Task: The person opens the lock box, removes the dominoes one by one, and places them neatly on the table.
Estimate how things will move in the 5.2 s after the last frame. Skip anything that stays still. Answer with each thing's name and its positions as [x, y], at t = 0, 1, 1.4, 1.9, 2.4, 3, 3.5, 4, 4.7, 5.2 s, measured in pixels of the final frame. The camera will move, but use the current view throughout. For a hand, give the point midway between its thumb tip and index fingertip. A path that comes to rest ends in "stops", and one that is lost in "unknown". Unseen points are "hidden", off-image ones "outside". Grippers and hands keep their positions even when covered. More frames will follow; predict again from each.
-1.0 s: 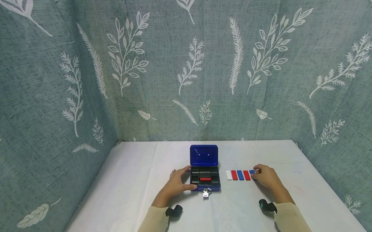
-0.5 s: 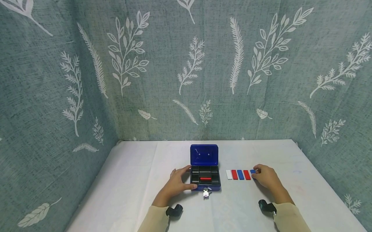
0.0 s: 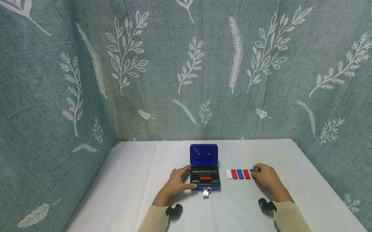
right hand: [248, 171] [233, 168] [223, 168] [211, 168] [202, 170] [195, 173] [195, 173] [195, 175] stops

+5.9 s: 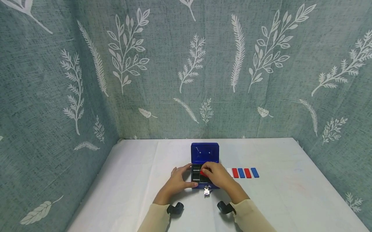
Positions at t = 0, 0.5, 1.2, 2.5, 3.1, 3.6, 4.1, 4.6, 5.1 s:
red domino: [205, 173] [206, 170] [210, 168] [228, 166] [238, 167] [248, 168] [255, 169] [260, 170] [262, 172]
right hand: [197, 170] [199, 165] [203, 163] [222, 162] [233, 163] [242, 163] [250, 165] [255, 166] [257, 168]

